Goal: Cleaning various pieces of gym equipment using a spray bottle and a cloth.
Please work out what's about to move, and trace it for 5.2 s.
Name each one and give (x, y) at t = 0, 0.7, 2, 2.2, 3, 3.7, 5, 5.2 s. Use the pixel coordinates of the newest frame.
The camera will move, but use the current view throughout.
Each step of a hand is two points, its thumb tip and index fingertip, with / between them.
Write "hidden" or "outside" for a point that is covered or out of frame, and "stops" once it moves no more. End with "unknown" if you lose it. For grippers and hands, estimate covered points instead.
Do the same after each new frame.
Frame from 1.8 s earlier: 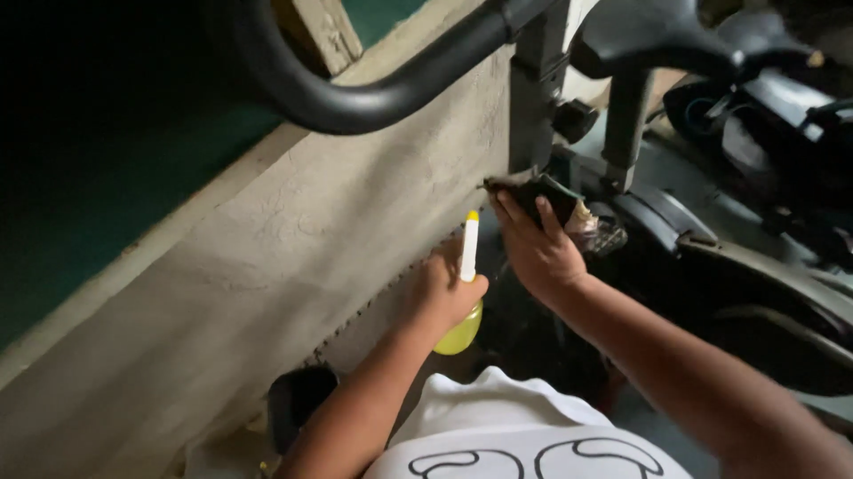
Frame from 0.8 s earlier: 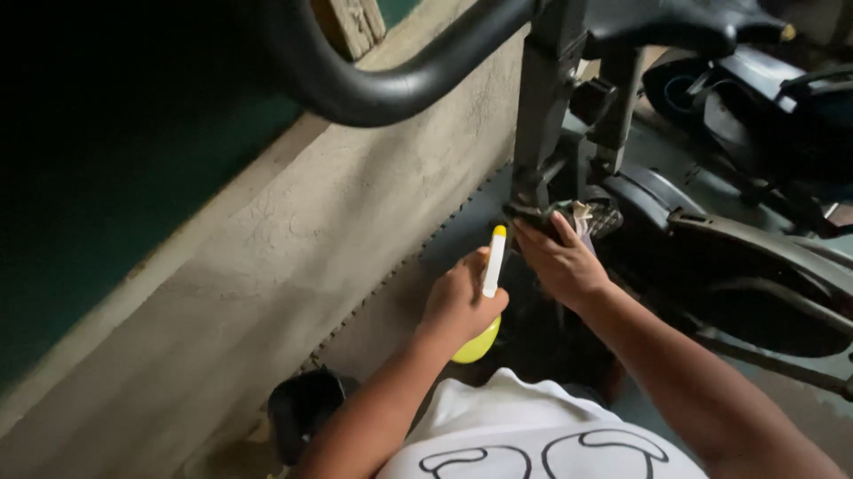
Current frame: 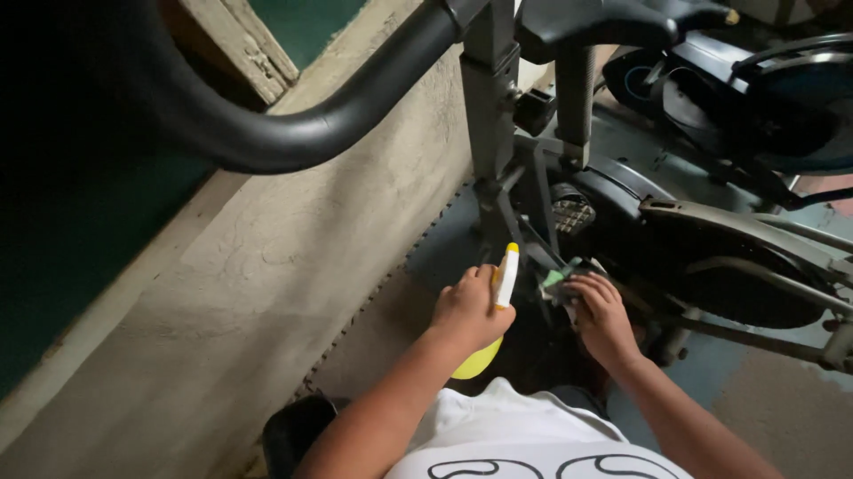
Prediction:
yellow spray bottle with white trigger head: (490, 319) (459, 326) (466, 324) (483, 329) (491, 342) (507, 352) (539, 334) (534, 332)
dark cleaning cloth with green and blue patches: (566, 283) (503, 210) (485, 221) (588, 269) (542, 243) (536, 247) (561, 228) (555, 188)
left hand: (505, 307)/(495, 278) (471, 307)/(464, 277) (481, 306)/(471, 277) (498, 315)/(490, 280) (507, 330)/(501, 298) (523, 340)/(512, 306) (558, 323)/(546, 283) (553, 318)/(537, 278)
right hand: (577, 305)/(568, 287) (483, 242)/(517, 200) (505, 257)/(490, 222) (586, 301)/(587, 267) (534, 256)/(545, 226) (548, 269)/(548, 241) (569, 235)/(561, 219) (554, 209)/(569, 169)

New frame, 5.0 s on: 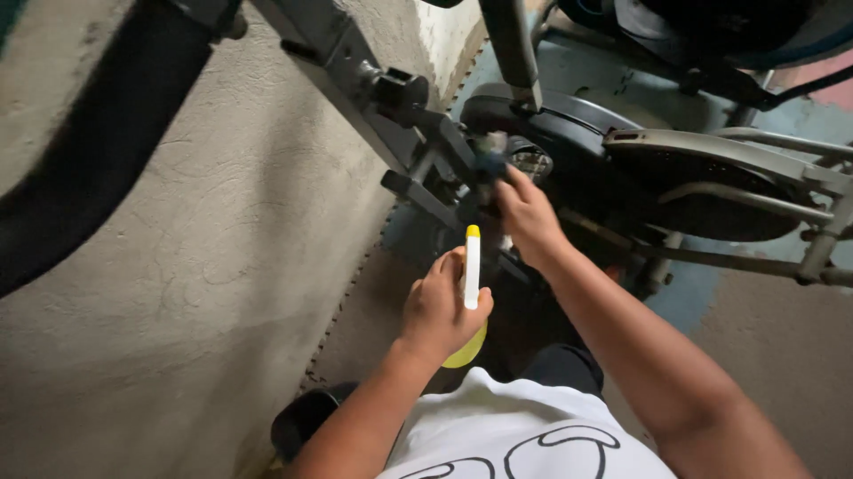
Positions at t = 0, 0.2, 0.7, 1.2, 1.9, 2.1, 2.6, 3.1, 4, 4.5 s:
yellow spray bottle with white trigger head: (468, 306) (466, 304) (468, 302) (485, 287) (563, 341) (572, 368) (589, 415) (581, 380) (563, 358) (558, 362)
dark cleaning cloth with green and blue patches: (489, 180) (457, 143) (510, 211) (535, 230) (601, 215) (615, 227) (656, 265) (648, 303) (531, 254) (540, 269)
left hand: (486, 291)/(467, 251) (482, 286)/(460, 246) (479, 284)/(464, 249) (500, 272)/(481, 237) (563, 321)/(538, 299) (570, 350)/(550, 331) (588, 394)/(565, 372) (580, 358)/(554, 346) (560, 343)/(535, 330) (556, 345)/(530, 332)
right hand: (498, 185)/(489, 169) (463, 167)/(466, 119) (527, 234)/(513, 206) (547, 236)/(531, 221) (604, 193)/(595, 189) (617, 211)/(610, 199) (657, 262)/(648, 250) (653, 309)/(648, 288) (540, 276)/(536, 245) (532, 289)/(539, 259)

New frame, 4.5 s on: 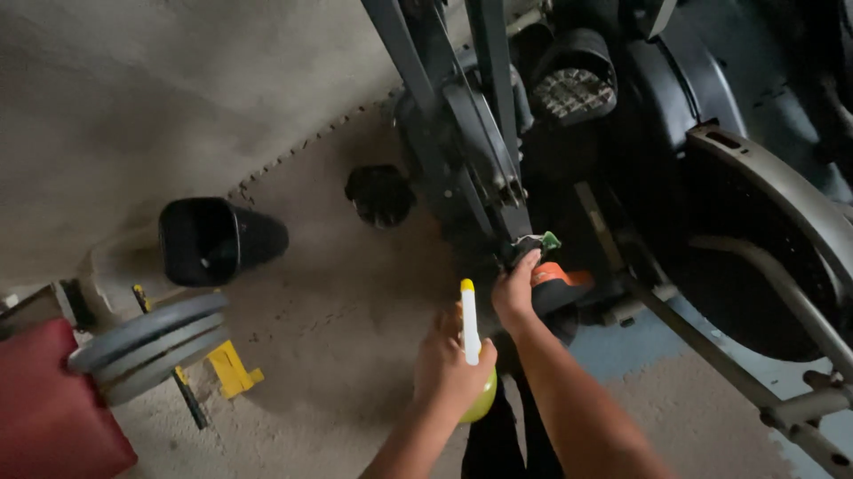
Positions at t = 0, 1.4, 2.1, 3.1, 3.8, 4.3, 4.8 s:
yellow spray bottle with white trigger head: (473, 359) (496, 365) (503, 365) (511, 373) (523, 384) (509, 365) (502, 372)
dark cleaning cloth with green and blue patches: (530, 250) (516, 171) (531, 277) (547, 299) (557, 348) (549, 302) (571, 284)
left hand: (485, 341)/(467, 308) (505, 354)/(495, 311) (511, 356)/(504, 322) (520, 367)/(509, 333) (535, 388)/(526, 348) (514, 354)/(512, 328) (507, 370)/(505, 337)
right hand: (507, 265)/(538, 239) (536, 179)/(515, 149) (533, 306)/(529, 282) (542, 304)/(544, 292) (570, 348)/(567, 346) (552, 309)/(558, 301) (567, 296)/(582, 282)

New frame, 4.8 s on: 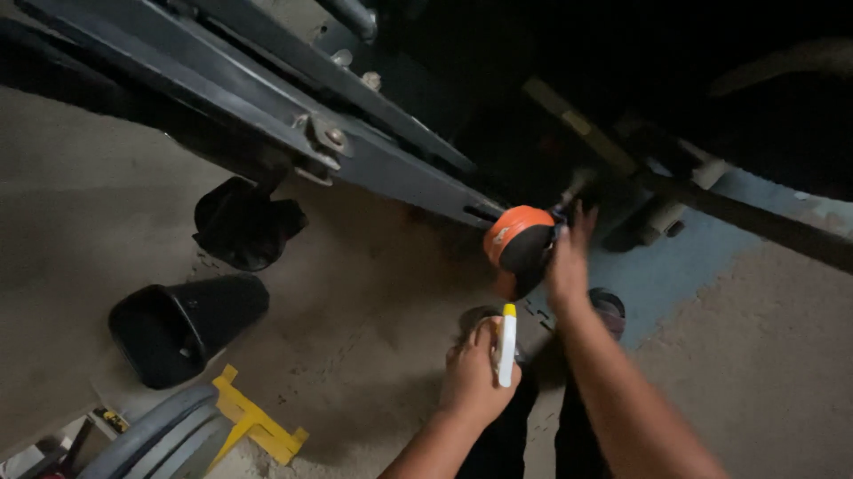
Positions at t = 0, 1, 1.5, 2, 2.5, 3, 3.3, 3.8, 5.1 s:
yellow spray bottle with white trigger head: (504, 365) (499, 386) (488, 388) (501, 474) hidden hidden hidden hidden hidden
dark cleaning cloth with green and blue patches: (565, 213) (491, 199) (540, 200) (576, 267) hidden hidden hidden hidden hidden
left hand: (509, 360)/(494, 317) (504, 372)/(488, 329) (496, 376)/(481, 331) outside/(490, 393) unknown
right hand: (565, 230)/(580, 204) (486, 232)/(482, 205) (560, 203)/(550, 207) (631, 257)/(585, 267) unknown

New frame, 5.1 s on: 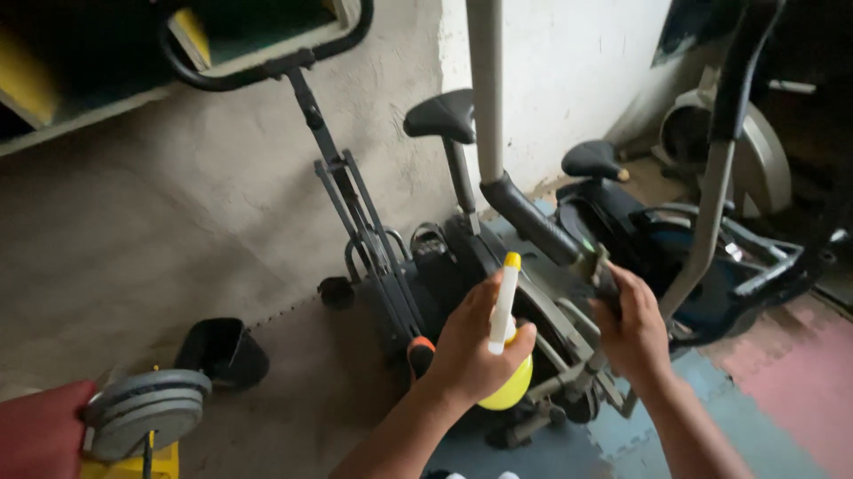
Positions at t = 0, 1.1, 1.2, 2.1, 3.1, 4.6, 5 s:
yellow spray bottle with white trigger head: (504, 341) (493, 327) (489, 327) (585, 327) (646, 389) (636, 366) (631, 364)
dark cleaning cloth with green and blue patches: (597, 273) (524, 192) (523, 191) (523, 202) (536, 181) (484, 214) (470, 226)
left hand: (527, 327)/(507, 273) (517, 320)/(508, 262) (514, 319)/(505, 261) (599, 308)/(553, 266) (672, 357)/(577, 314) (642, 326)/(572, 301) (640, 325)/(564, 300)
right hand: (589, 303)/(607, 270) (525, 208)/(536, 178) (523, 213)/(542, 167) (527, 228)/(530, 174) (542, 210)/(547, 155) (489, 238)/(491, 176) (477, 230)/(462, 190)

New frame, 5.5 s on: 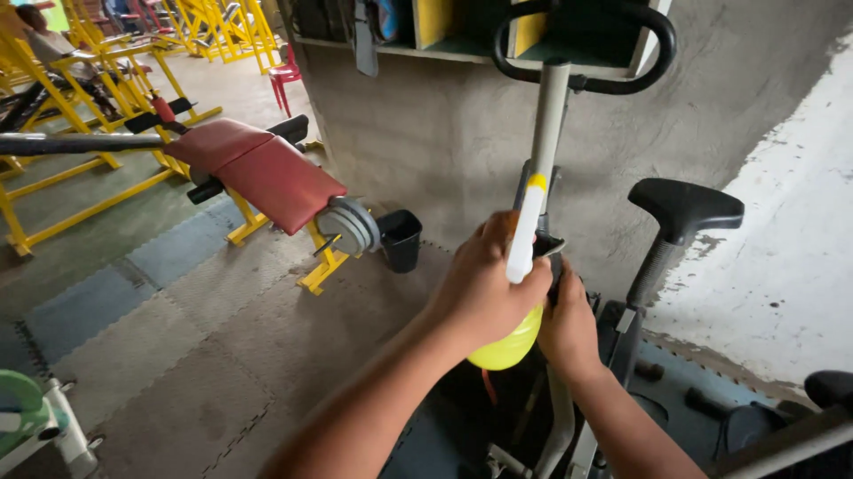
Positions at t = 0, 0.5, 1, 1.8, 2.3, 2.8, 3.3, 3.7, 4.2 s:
yellow spray bottle with white trigger head: (516, 281) (511, 276) (497, 310) (502, 343) (505, 343) (508, 366) (508, 374) (511, 384) (513, 387)
dark cleaning cloth with green and blue patches: (550, 263) (554, 261) (559, 60) (532, 202) (542, 264) (552, 235) (549, 271) (568, 393) (569, 378)
left hand: (542, 264)/(526, 228) (536, 258)/(517, 216) (523, 288)/(506, 232) (526, 327)/(508, 277) (528, 327)/(508, 275) (531, 351)/(513, 299) (528, 364)/(516, 313) (532, 377)/(526, 330) (534, 382)/(530, 334)
right hand: (540, 292)/(566, 259) (548, 276)/(565, 250) (498, 100)/(561, 33) (523, 209)/(552, 191) (521, 292)/(565, 250) (536, 245)/(575, 225) (538, 287)/(561, 275) (554, 404)/(583, 381) (552, 383)/(573, 370)

